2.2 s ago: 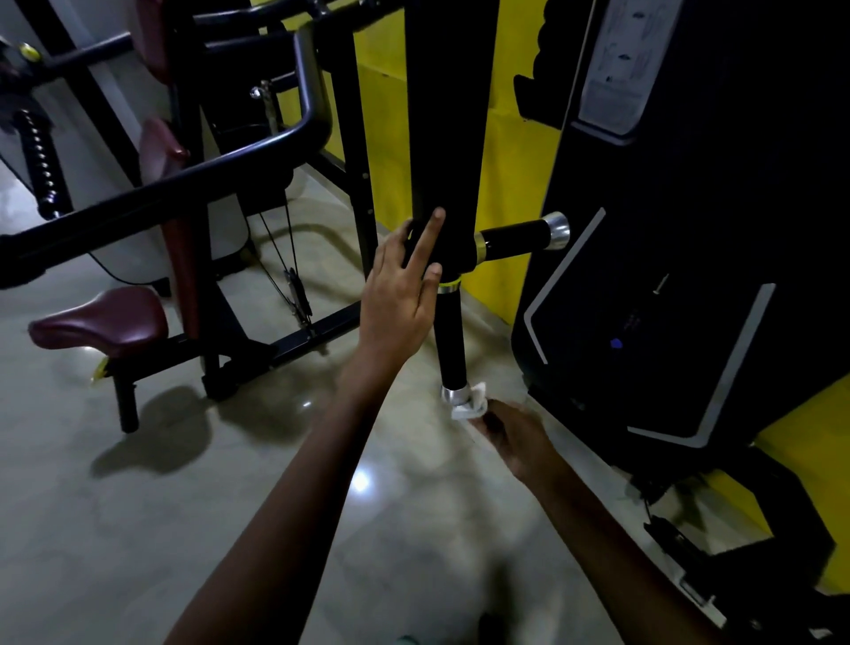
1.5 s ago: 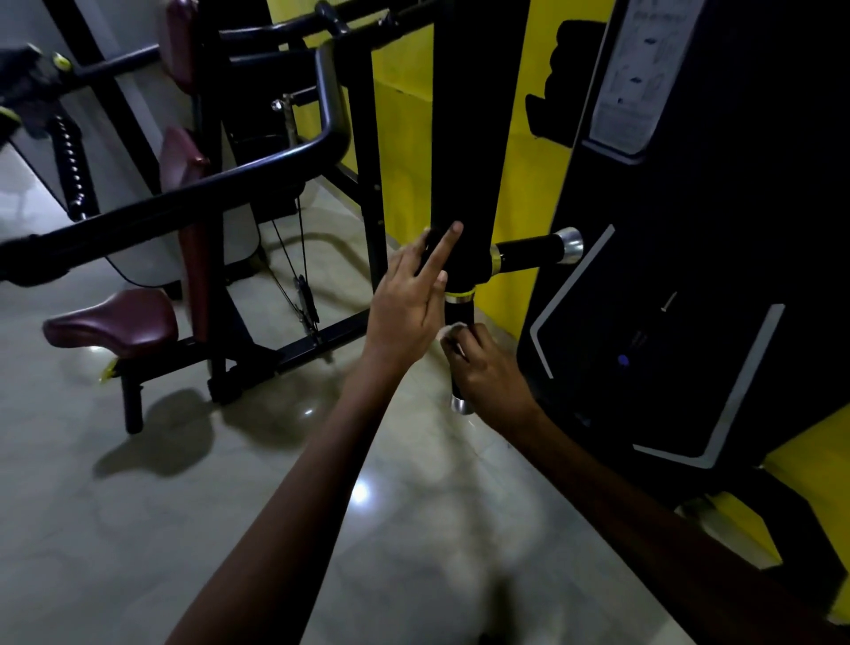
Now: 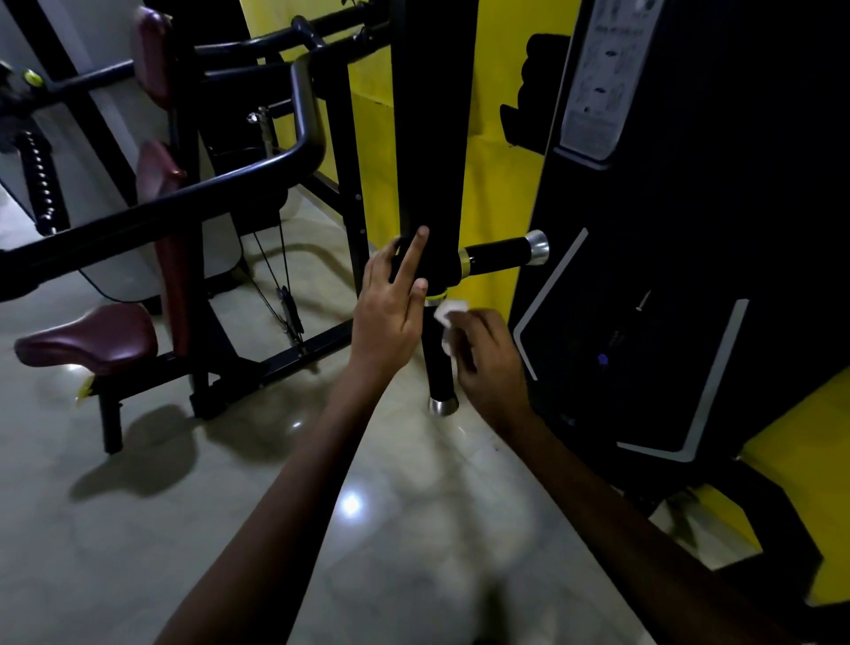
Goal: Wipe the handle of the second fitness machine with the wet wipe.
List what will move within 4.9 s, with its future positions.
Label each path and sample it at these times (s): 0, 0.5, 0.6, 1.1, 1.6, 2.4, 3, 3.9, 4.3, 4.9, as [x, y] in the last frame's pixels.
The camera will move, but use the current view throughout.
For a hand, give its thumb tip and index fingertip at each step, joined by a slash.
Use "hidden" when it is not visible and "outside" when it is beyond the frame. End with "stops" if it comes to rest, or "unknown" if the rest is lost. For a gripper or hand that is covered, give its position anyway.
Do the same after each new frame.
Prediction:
white wet wipe: [449, 314] [429, 348] [431, 394] [430, 374] [428, 353] [436, 381] [523, 487] hidden hidden hidden
left hand: [420, 274]/[415, 224] [421, 273]/[414, 224] [421, 274]/[414, 224] [420, 275]/[414, 224] [423, 276]/[414, 225] [430, 296]/[420, 238] [468, 455]/[478, 451] outside unknown
right hand: [456, 334]/[451, 316] [439, 400]/[423, 364] [434, 426]/[426, 407] [429, 345]/[424, 325] [441, 372]/[425, 359] [435, 400]/[430, 392] [525, 504]/[517, 502] unknown

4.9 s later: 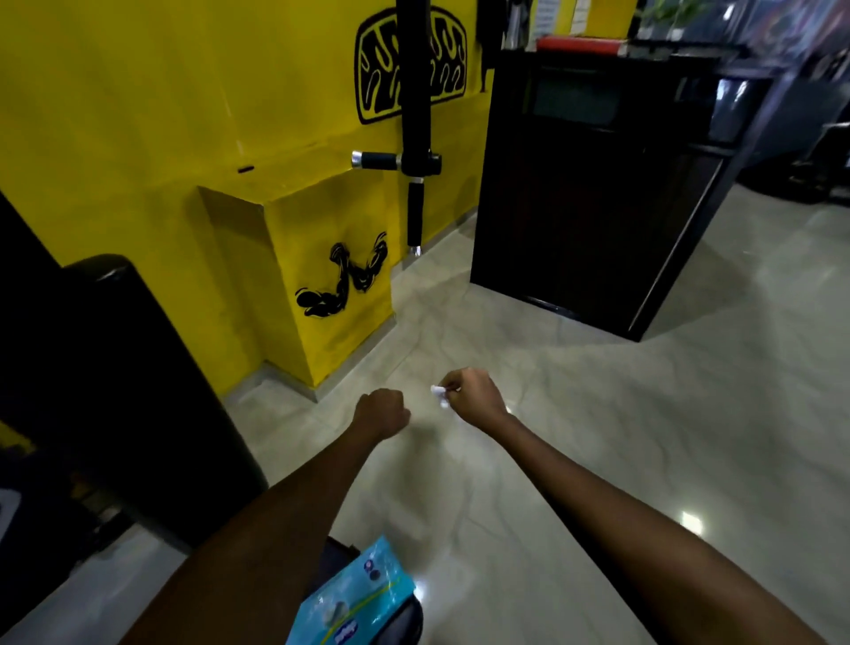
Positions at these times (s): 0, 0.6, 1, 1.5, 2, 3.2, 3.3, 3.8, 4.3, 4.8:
white wet wipe: [440, 394] [429, 302] [413, 200] [412, 175] [415, 177] [418, 181] [423, 197] [418, 196] [415, 198] [410, 196]
left hand: [406, 407]/[396, 406] [401, 313]/[391, 300] [379, 212]/[366, 185] [390, 180]/[375, 152] [382, 174]/[376, 155] stops
right hand: [447, 395]/[441, 400] [437, 303]/[429, 305] [422, 200]/[415, 197] [413, 176]/[414, 181] [412, 186]/[414, 179] [418, 184]/[419, 180] [418, 206]/[417, 202] [413, 205]/[414, 199] [408, 208]/[412, 203] [404, 209]/[407, 201]

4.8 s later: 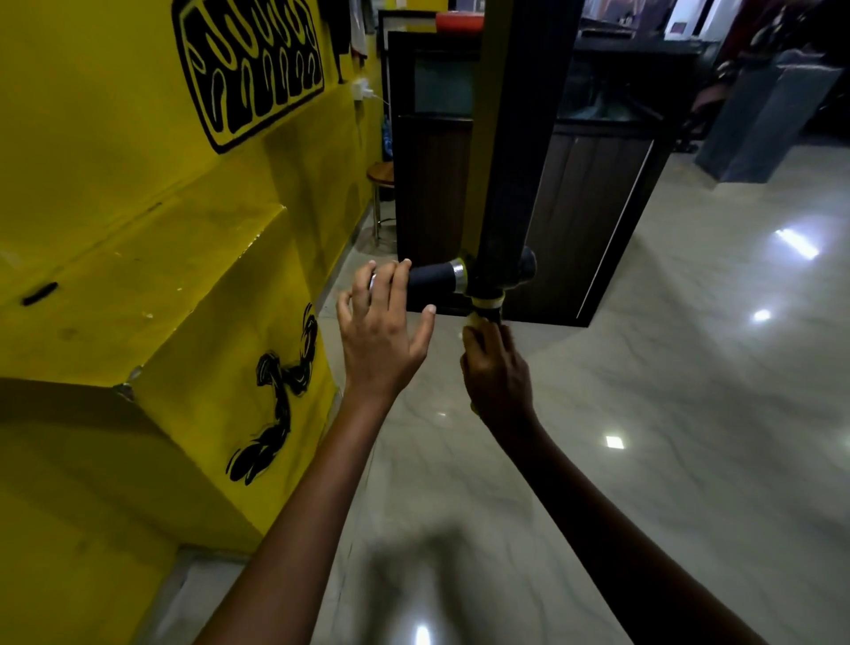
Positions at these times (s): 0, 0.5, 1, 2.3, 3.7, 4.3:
white wet wipe: [471, 323] [484, 366] [504, 346] [511, 381] [500, 413] [495, 384]
right hand: [467, 350]/[471, 334] [485, 383]/[487, 371] [512, 345]/[510, 332] [510, 401]/[516, 384] [504, 426]/[491, 419] [496, 402]/[497, 383]

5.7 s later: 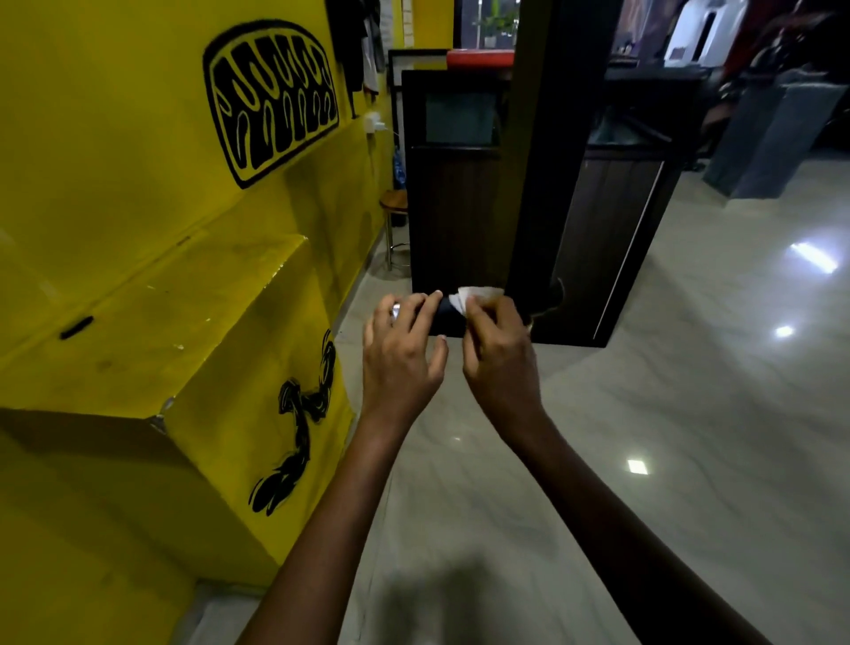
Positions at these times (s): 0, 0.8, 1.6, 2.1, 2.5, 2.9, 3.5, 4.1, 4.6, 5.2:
white wet wipe: [474, 297] [458, 293] [448, 302] [446, 294] [458, 267] [408, 300] [476, 316] [458, 337] [451, 337] [488, 294]
left hand: [440, 333]/[431, 293] [427, 331]/[421, 292] [405, 312]/[400, 275] [380, 310]/[395, 276] [380, 309]/[397, 280] [389, 313]/[397, 275] [418, 316]/[422, 285] [415, 315]/[424, 289] stops
right hand: [468, 330]/[468, 300] [456, 316]/[456, 290] [451, 322]/[450, 299] [460, 303]/[458, 281] [463, 293]/[460, 274] [414, 330]/[405, 312] [478, 339]/[476, 312] [460, 333]/[467, 327] [455, 332]/[467, 322] [482, 317]/[489, 290]

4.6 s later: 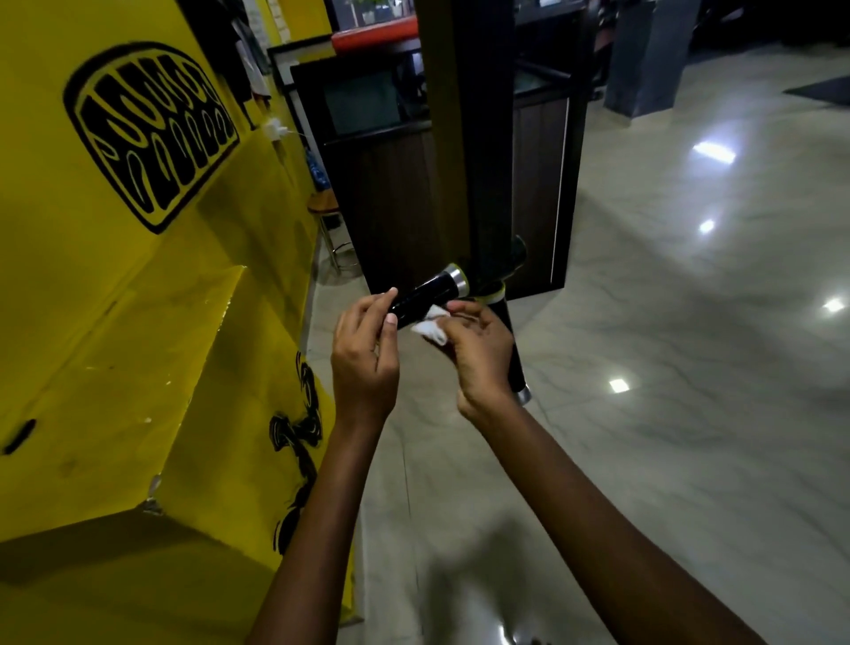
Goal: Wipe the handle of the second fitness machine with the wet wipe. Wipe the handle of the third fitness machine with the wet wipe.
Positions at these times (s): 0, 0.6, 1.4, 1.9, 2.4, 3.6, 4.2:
white wet wipe: [432, 324] [456, 272] [460, 281] [487, 308] [499, 359] [570, 484] [789, 568]
left hand: [389, 314]/[391, 288] [387, 313]/[390, 292] [388, 312]/[391, 292] [388, 315]/[390, 291] [394, 327]/[390, 293] [507, 514]/[510, 482] [690, 545]/[690, 535]
right hand: [434, 319]/[444, 305] [456, 296]/[455, 267] [463, 305]/[462, 276] [492, 325]/[485, 306] [506, 383]/[499, 368] [586, 502]/[574, 488] [809, 596]/[794, 588]

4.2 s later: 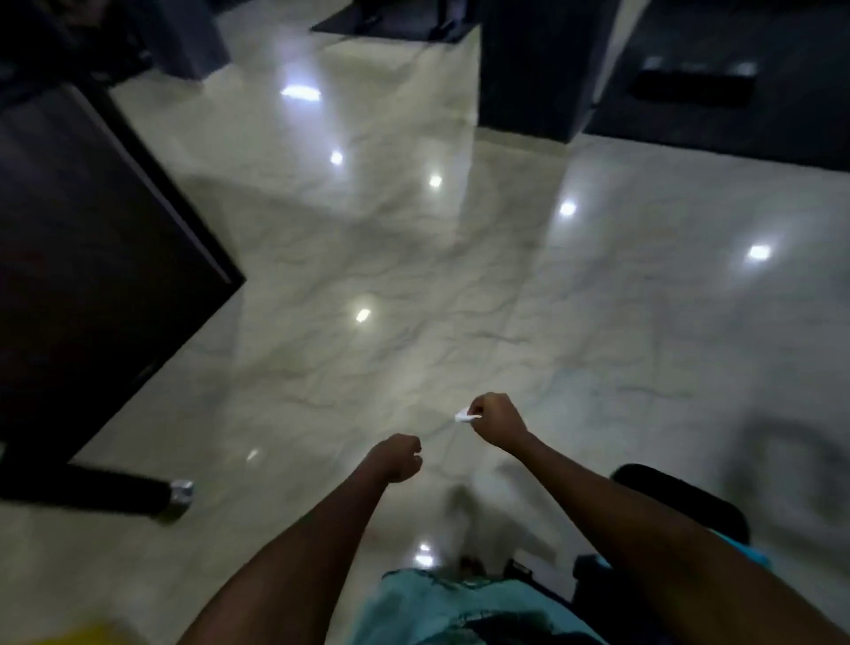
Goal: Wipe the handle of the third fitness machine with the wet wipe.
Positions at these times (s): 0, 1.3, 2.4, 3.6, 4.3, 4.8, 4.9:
white wet wipe: [465, 416] outside outside outside outside hidden hidden
left hand: [416, 455]/[416, 443] [794, 304]/[781, 305] outside outside outside unknown
right hand: [480, 425]/[474, 425] outside outside outside outside unknown

